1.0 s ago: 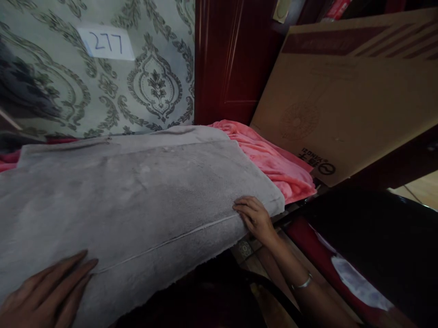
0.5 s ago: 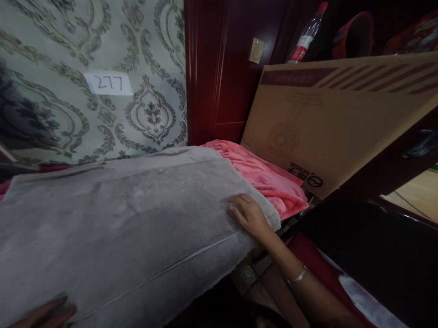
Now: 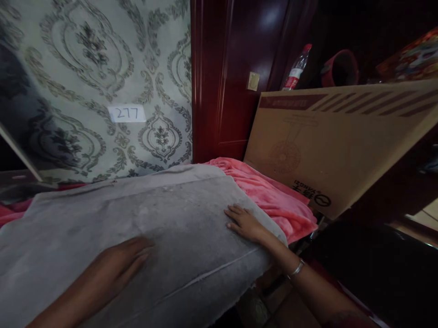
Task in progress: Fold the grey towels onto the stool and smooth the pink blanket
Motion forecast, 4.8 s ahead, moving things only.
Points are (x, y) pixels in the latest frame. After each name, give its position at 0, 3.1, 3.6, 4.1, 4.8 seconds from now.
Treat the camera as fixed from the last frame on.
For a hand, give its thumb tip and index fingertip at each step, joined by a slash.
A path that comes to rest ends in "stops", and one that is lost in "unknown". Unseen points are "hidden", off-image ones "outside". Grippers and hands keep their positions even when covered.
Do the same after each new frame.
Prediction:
left hand: (145, 254)/(156, 247) (64, 232)/(53, 224) (54, 229)/(40, 229) (147, 212)/(144, 198) (147, 213)/(144, 204)

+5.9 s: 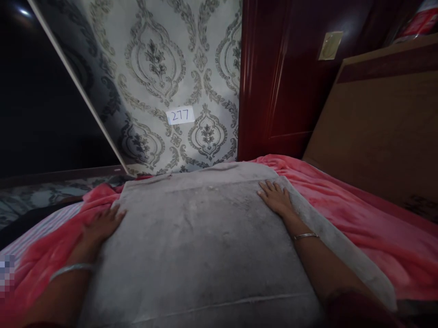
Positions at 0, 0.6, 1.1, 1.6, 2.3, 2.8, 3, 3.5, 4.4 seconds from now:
left hand: (129, 209)/(125, 203) (134, 205)/(128, 199) (204, 205)/(202, 193) (204, 203)/(202, 192) (204, 201)/(203, 193) (216, 277)/(224, 247) (213, 304)/(226, 276) (261, 288)/(260, 282) (253, 279)/(254, 290)
right hand: (258, 191)/(260, 183) (256, 189)/(258, 182) (232, 196)/(231, 186) (264, 186)/(266, 179) (288, 212)/(290, 199) (273, 252)/(263, 230) (285, 276)/(270, 255) (295, 288)/(278, 274) (307, 278)/(294, 272)

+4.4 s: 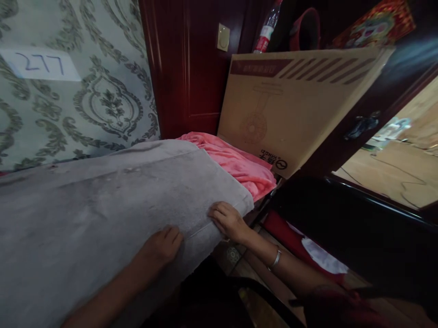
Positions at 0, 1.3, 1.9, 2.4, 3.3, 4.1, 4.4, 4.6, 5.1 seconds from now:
grey towel with white tag: (103, 208) (103, 208) (103, 208) (103, 208) (110, 241) (124, 231) stops
left hand: (175, 237)/(178, 245) (179, 234)/(184, 212) (32, 320)/(58, 275) outside unknown
right hand: (213, 216)/(206, 217) (200, 215)/(192, 201) (191, 214)/(183, 201) (176, 235)/(164, 218) outside (27, 286)/(14, 262) (48, 284)/(33, 260) (43, 286)/(30, 260) (100, 199)/(101, 185)

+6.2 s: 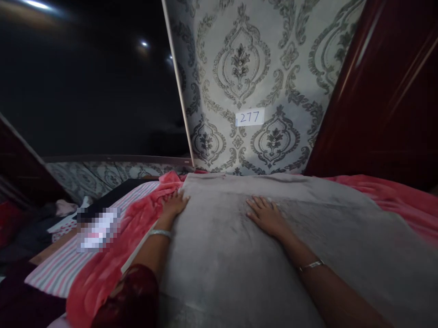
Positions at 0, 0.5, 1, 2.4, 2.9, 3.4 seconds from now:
left hand: (190, 196)/(184, 190) (202, 202)/(199, 192) (202, 201)/(199, 191) (268, 215)/(268, 201) stops
right hand: (247, 212)/(247, 201) (243, 211)/(243, 198) outside/(204, 287) (335, 241)/(323, 217) outside (409, 285)/(391, 252)

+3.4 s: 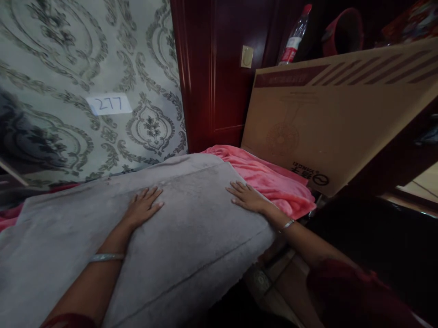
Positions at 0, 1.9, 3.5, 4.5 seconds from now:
grey towel with white tag: (157, 228) (161, 243) (172, 241) (189, 220)
left hand: (160, 203)/(160, 191) outside (146, 215)/(144, 215) (157, 171)/(160, 177)
right hand: (230, 201)/(225, 189) (185, 252)/(178, 240) (191, 216)/(184, 210) (189, 228)/(185, 201)

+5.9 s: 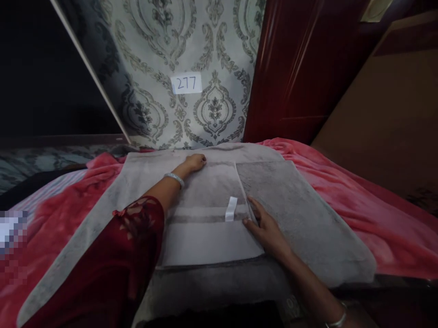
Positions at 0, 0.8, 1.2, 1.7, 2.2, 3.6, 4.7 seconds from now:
left hand: (208, 162)/(206, 160) (185, 204)/(173, 184) (185, 206)/(170, 186) (183, 207)/(169, 186) (203, 181)/(208, 173) (229, 173)/(232, 165) (226, 178)/(228, 175)
right hand: (244, 219)/(244, 195) (247, 219)/(245, 196) (247, 220)/(246, 196) (216, 210)/(219, 188) (209, 228)/(209, 202) (282, 162)/(278, 158) (296, 177)/(285, 171)

